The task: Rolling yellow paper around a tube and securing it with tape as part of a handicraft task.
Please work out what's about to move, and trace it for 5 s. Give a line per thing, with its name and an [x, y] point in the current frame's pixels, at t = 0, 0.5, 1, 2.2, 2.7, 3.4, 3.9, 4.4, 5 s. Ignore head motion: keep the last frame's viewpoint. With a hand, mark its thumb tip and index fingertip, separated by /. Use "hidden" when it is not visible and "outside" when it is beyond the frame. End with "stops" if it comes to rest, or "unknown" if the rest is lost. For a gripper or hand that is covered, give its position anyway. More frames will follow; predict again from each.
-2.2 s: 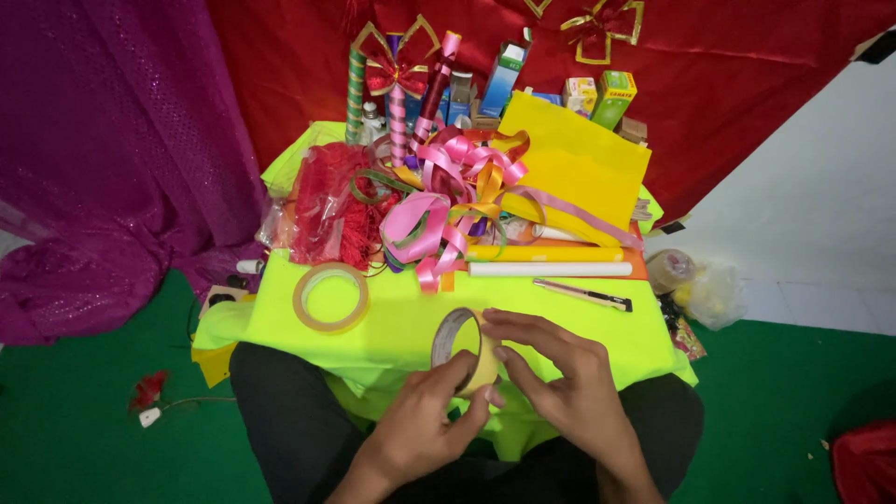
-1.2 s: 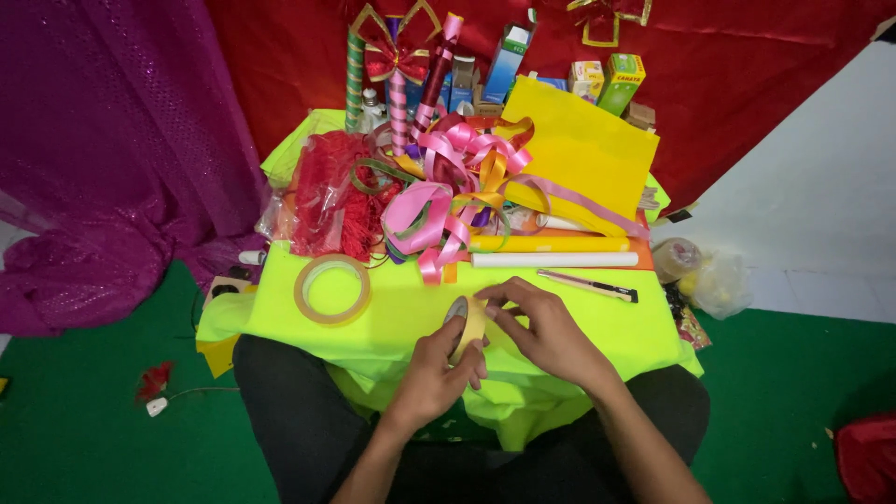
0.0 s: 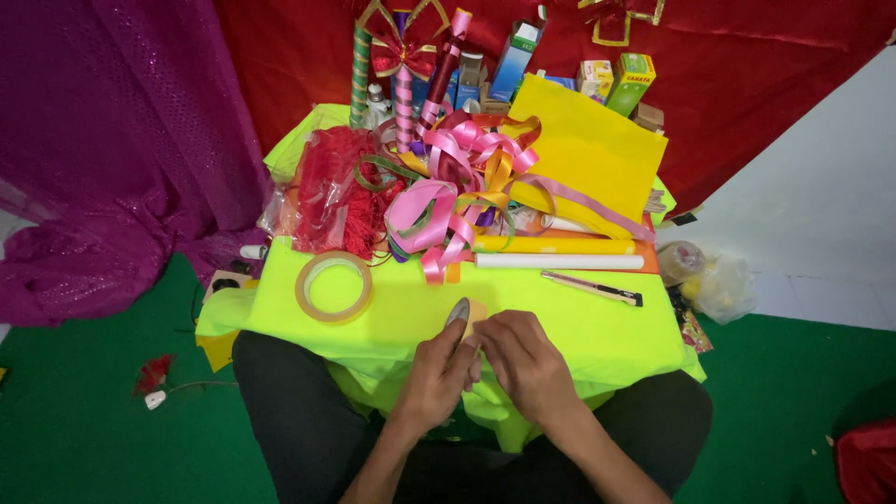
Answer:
cream utility knife: [592, 287] [592, 287] [592, 287] [551, 335] [535, 347] [529, 364] [566, 351] [539, 370] [533, 362]
left hand: [475, 345]/[478, 310] [469, 338]/[482, 328] [467, 339]/[474, 356] [461, 348]/[470, 350] [455, 337]/[463, 355] [458, 334]/[462, 358] stops
right hand: [485, 344]/[480, 324] [485, 355]/[483, 328] [482, 355]/[482, 334] [559, 355]/[539, 328] [544, 361]/[551, 381] [547, 378]/[541, 353] [576, 362]/[554, 366] [553, 387]/[548, 355] [548, 379]/[540, 345]

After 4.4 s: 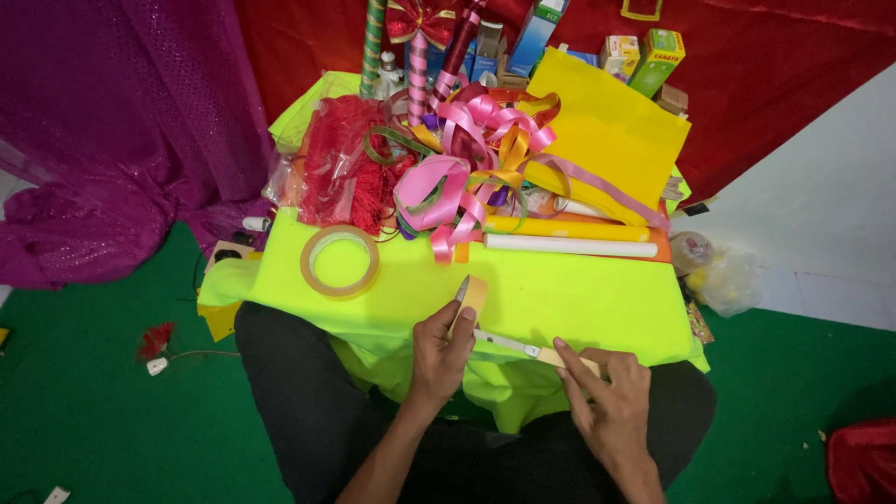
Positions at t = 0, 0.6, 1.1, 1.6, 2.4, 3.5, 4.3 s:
cream utility knife: [552, 357] [546, 348] [540, 346] [533, 339] [520, 338] [521, 337] [529, 329]
left hand: [471, 316]/[473, 338] [474, 318]/[476, 339] [475, 318]/[474, 340] [475, 322]/[482, 335] [473, 329]/[484, 318] [476, 323]/[481, 343] [477, 322]/[479, 294]
right hand: [562, 374]/[560, 342] [558, 366]/[553, 332] [553, 364]/[548, 330] [550, 362]/[542, 324] [525, 366]/[487, 316] [530, 353]/[519, 328] [524, 340]/[538, 322]

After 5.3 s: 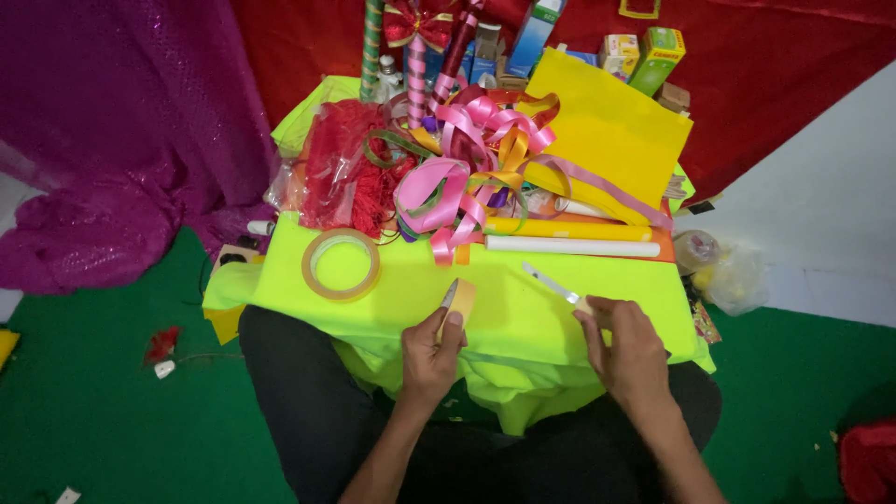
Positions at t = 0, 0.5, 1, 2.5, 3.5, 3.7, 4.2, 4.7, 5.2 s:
yellow masking tape roll: [456, 307] [484, 325] [471, 353] [490, 366] [485, 283] stops
cream utility knife: [585, 305] [592, 306] [592, 306] [592, 306] [534, 322] [533, 321] [544, 309] [547, 292] [543, 305]
left hand: [453, 312]/[464, 349] [482, 321]/[478, 362] [475, 334]/[474, 366] [481, 358]/[489, 387] [495, 308]/[501, 327] stops
right hand: [581, 313]/[594, 304] [505, 340]/[502, 334] [497, 353]/[487, 339] [434, 251]/[425, 231] [511, 312]/[507, 284] [513, 312]/[508, 287] [513, 306]/[508, 301] [519, 305]/[516, 300] [514, 307]/[517, 293]

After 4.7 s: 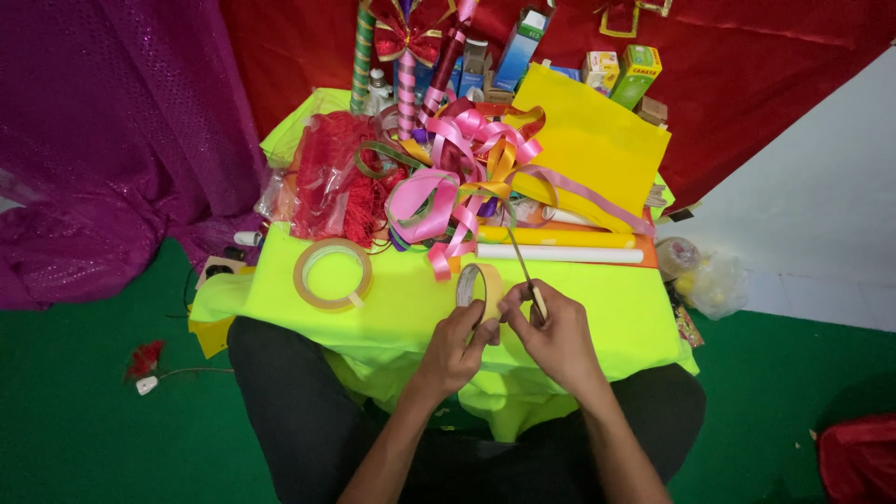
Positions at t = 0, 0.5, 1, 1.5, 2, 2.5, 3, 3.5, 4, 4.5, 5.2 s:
cream utility knife: [536, 297] [533, 309] [517, 304] [526, 309] [529, 311] [522, 325] [519, 329] [552, 342] [545, 335] [538, 327] [531, 317]
left hand: [495, 319]/[488, 338] [492, 316]/[491, 336] [496, 317]/[490, 338] [490, 311]/[487, 339] [493, 312]/[482, 335] [490, 314]/[482, 329] [494, 301]/[487, 329] [480, 297]/[481, 316] [469, 292]/[477, 317] [495, 298]/[490, 325] [487, 299]/[486, 334]
right hand: [509, 310]/[506, 305] [505, 312]/[508, 298] [507, 305]/[503, 306] [502, 308]/[508, 303] [502, 311]/[504, 308] [508, 317]/[503, 310] [504, 324]/[500, 308] [546, 355]/[545, 319] [540, 344]/[542, 307] [527, 334]/[530, 297] [524, 320]/[520, 291]

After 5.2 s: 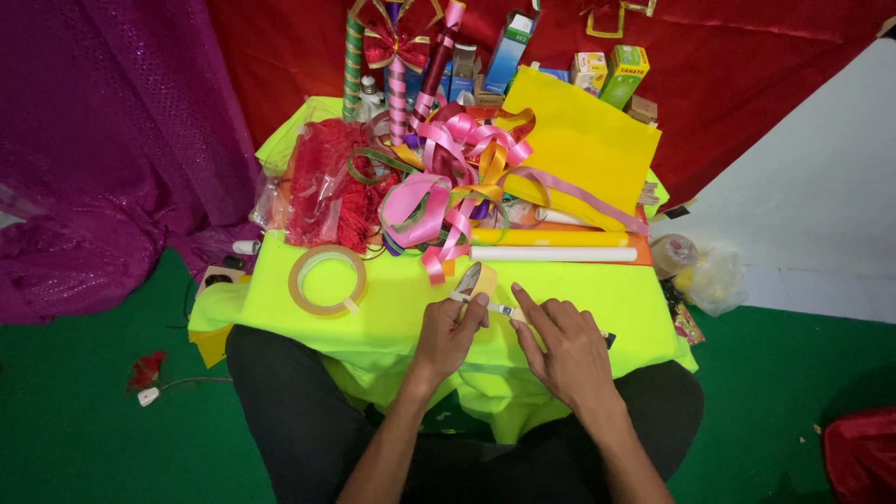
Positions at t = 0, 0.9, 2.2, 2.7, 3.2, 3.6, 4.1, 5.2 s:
yellow masking tape roll: [476, 290] [486, 305] [516, 312] [519, 313] [495, 305] [473, 298] [471, 297] [486, 289]
cream utility knife: [526, 316] [573, 304] [573, 304] [573, 304] [573, 304] [565, 300] [581, 284] [573, 321]
left hand: [482, 299]/[481, 335] [487, 295]/[476, 327] [478, 319]/[493, 296] [482, 306]/[496, 299] [488, 303]/[503, 311] [465, 301]/[482, 314] [483, 323]/[489, 311] [492, 327]/[499, 312]
right hand: [519, 320]/[514, 291] [501, 312]/[502, 310] [365, 276]/[364, 283] [367, 282]/[363, 289] [348, 275]/[343, 272] [571, 290]/[575, 265] [584, 301]/[589, 285] [509, 331]/[518, 312]

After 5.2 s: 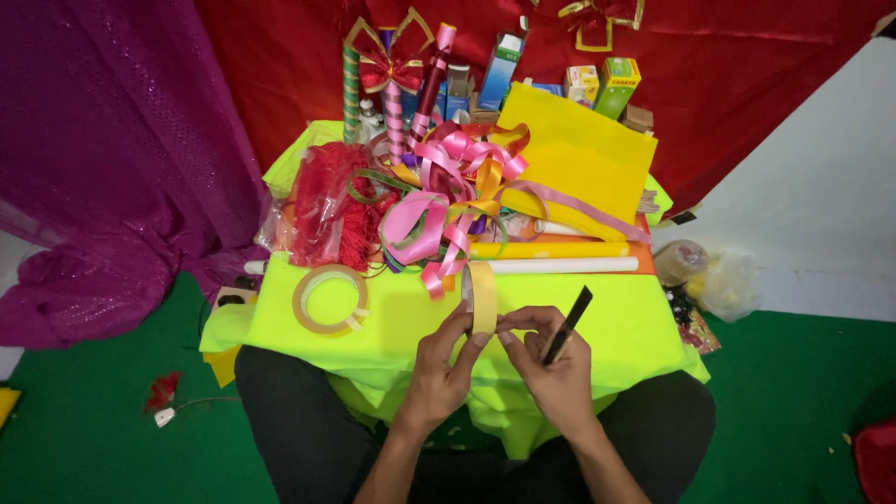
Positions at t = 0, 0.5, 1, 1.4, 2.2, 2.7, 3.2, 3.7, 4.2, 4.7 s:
cream utility knife: [566, 328] [580, 310] [547, 314] [515, 338] [522, 331] [531, 316] [515, 310] [515, 329] [513, 298] [523, 307]
left hand: [486, 336]/[492, 321] [492, 352]/[491, 300] [495, 337]/[496, 302] [494, 325]/[499, 299] [491, 325]/[497, 305] [494, 328]/[498, 304] [493, 324]/[500, 304] stops
right hand: [504, 340]/[511, 321] [507, 342]/[510, 315] [502, 327]/[501, 311] [501, 322]/[498, 310] [507, 326]/[499, 309] [501, 316]/[500, 311] [509, 314]/[505, 310] [505, 322]/[499, 303] [509, 308]/[502, 308] [503, 307]/[506, 301]

